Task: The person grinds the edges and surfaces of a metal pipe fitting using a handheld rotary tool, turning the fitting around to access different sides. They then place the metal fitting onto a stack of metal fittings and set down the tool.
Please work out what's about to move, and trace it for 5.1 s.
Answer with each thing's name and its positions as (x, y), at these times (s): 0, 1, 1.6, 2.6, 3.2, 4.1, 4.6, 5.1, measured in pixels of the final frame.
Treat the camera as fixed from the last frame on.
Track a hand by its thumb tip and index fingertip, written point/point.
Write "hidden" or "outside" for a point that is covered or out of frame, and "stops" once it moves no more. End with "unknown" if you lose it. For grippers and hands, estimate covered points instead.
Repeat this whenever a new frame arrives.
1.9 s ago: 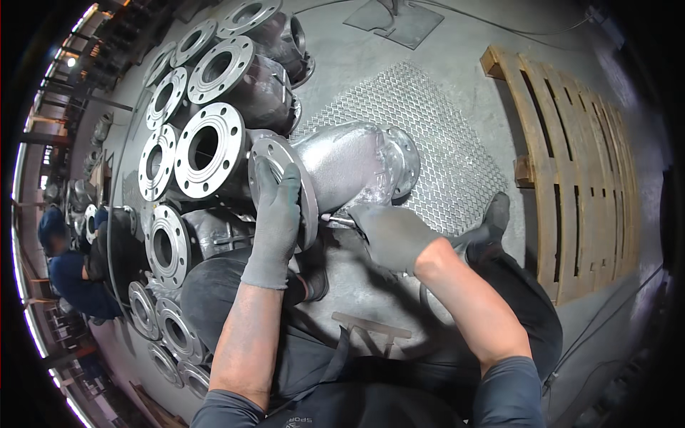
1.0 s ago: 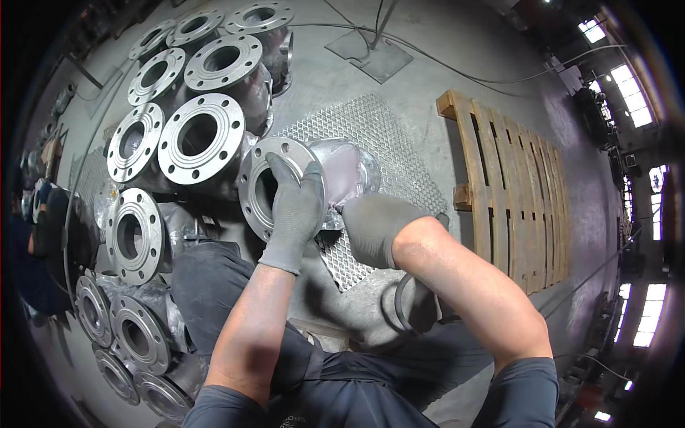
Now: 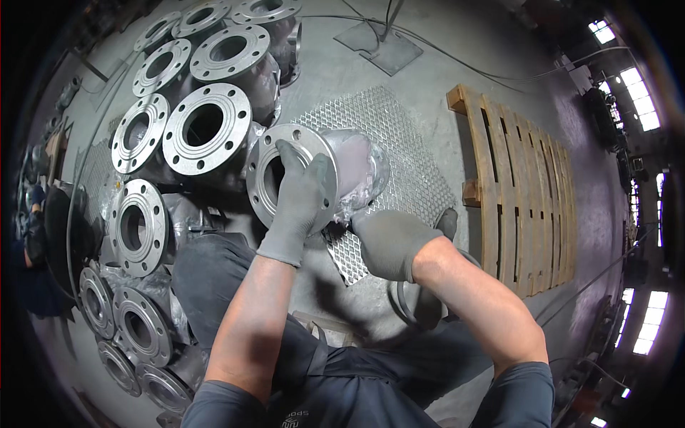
flanged metal pipe fitting: (314, 177) (343, 188) (407, 212) (407, 203) (396, 211) (292, 239) (230, 237) (228, 226)
handheld rotary grinder with hose: (362, 225) (410, 197) (452, 233) (460, 235) (458, 227) (385, 182) (438, 206) (464, 253)
left hand: (321, 158)/(285, 145) (289, 137)/(270, 130) (414, 156)/(388, 164) (421, 165)/(401, 171) (441, 217)/(435, 196) (282, 256)/(247, 243) (218, 263)/(219, 254) (181, 233)/(184, 236)
right hand: (374, 243)/(366, 234) (392, 201)/(392, 191) (446, 241)/(449, 230) (452, 225)/(448, 236) (449, 216)/(446, 229) (366, 192)/(373, 190) (421, 216)/(421, 215) (451, 253)/(447, 249)

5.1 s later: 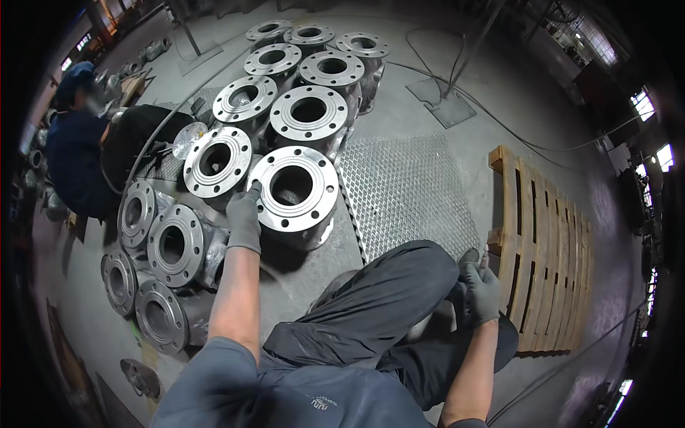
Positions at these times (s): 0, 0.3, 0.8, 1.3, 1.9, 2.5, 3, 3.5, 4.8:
flanged metal pipe fitting: (294, 198) (299, 195) (299, 194) (292, 198) (295, 193) (295, 193) (295, 193) (295, 193) (269, 187)
flanged metal pipe fitting: (222, 168) (222, 168) (222, 168) (222, 168) (228, 168) (216, 172) (214, 174) (209, 173) (200, 172)
handheld rotary grinder with hose: (482, 270) (472, 274) (467, 272) (458, 262) (455, 284) (456, 278) (440, 278) (437, 279) (440, 284)
left hand: (257, 184)/(255, 191) (328, 222)/(297, 182) (329, 224)/(313, 186) (333, 214)/(307, 198) (244, 184)/(226, 185) (235, 166)/(218, 183) (229, 194)/(208, 186) (230, 157)/(203, 164) (307, 196)/(280, 185)
right hand: (471, 266)/(468, 265) (462, 264)/(458, 265) (455, 269)/(449, 270) (445, 261)/(441, 263) (454, 281)/(448, 284) (444, 280)/(441, 281) (429, 278)/(426, 279) (428, 278)/(426, 277) (425, 283)/(425, 283)

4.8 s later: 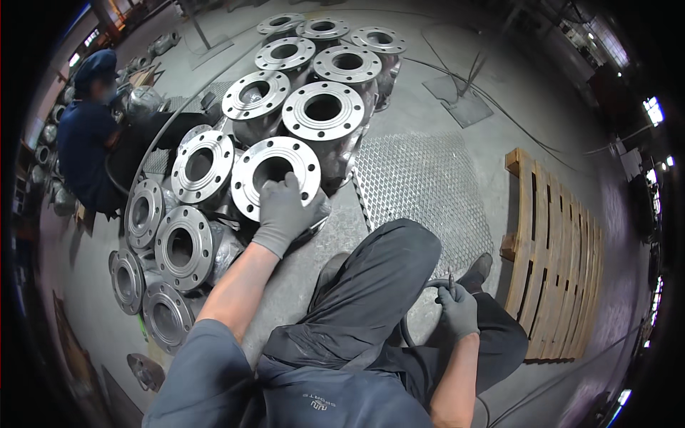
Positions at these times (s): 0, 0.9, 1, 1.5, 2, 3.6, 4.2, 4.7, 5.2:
flanged metal pipe fitting: (280, 187) (286, 188) (291, 188) (319, 237) stops
handheld rotary grinder with hose: (453, 290) (464, 285) (468, 285) (511, 298) (511, 303) (415, 226) (559, 389) stops
left hand: (320, 197)/(291, 185) (289, 210)/(277, 177) (295, 196)/(273, 166) (457, 328)/(453, 310) (471, 326)/(463, 318) (430, 240)/(429, 238) unknown
right hand: (438, 289)/(438, 288) (463, 280)/(455, 280) (468, 281)/(458, 276) (507, 305)/(487, 299) (510, 313)/(484, 310) (397, 427)/(398, 422) unknown

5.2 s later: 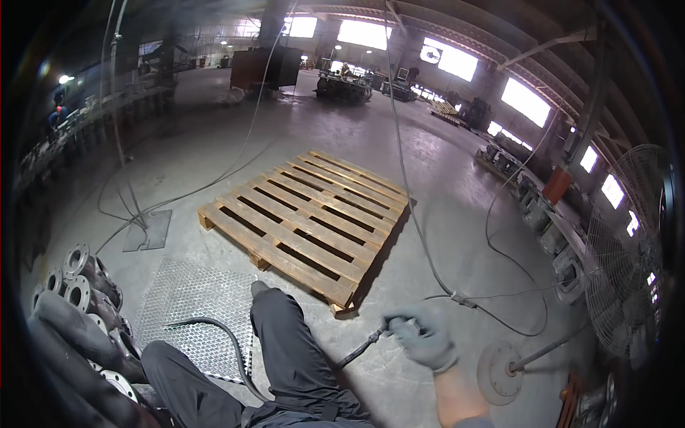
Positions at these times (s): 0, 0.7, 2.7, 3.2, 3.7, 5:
left hand: (68, 294)/(68, 264) (123, 273)/(110, 240) (115, 257)/(117, 231) (80, 308)/(79, 289) (73, 299)/(72, 283) unknown
right hand: (391, 325)/(389, 314) (636, 277)/(649, 283) unknown

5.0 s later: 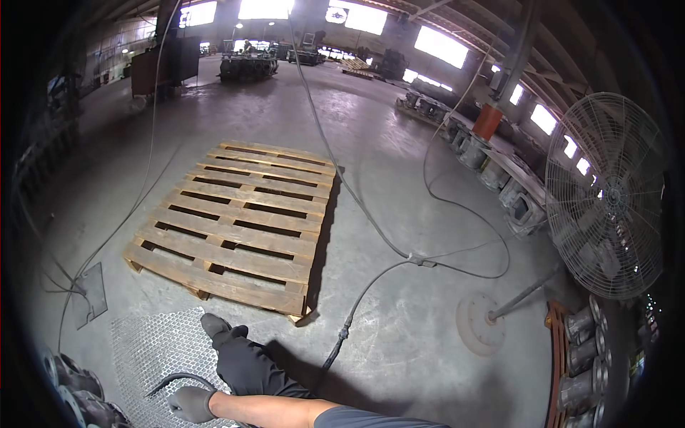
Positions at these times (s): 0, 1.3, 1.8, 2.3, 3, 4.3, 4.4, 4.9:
right hand: (179, 414)/(180, 410) (184, 416)/(182, 411) (186, 416)/(184, 411) (191, 416)/(190, 411) stops

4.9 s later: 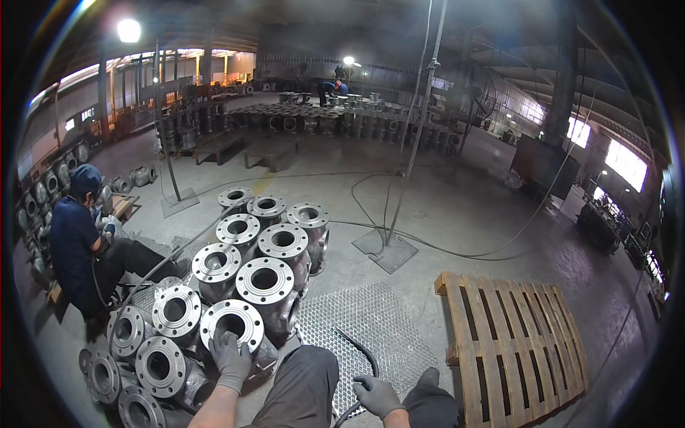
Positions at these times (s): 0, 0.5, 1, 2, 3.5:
left hand: (245, 347)/(235, 338) (245, 347)/(235, 337) (245, 346)/(235, 337) (245, 346)/(236, 338) (266, 351)/(244, 321)
right hand: (355, 385)/(356, 380) (355, 385)/(357, 380) (354, 385)/(355, 381) (355, 384)/(356, 381) (477, 392)/(476, 394)

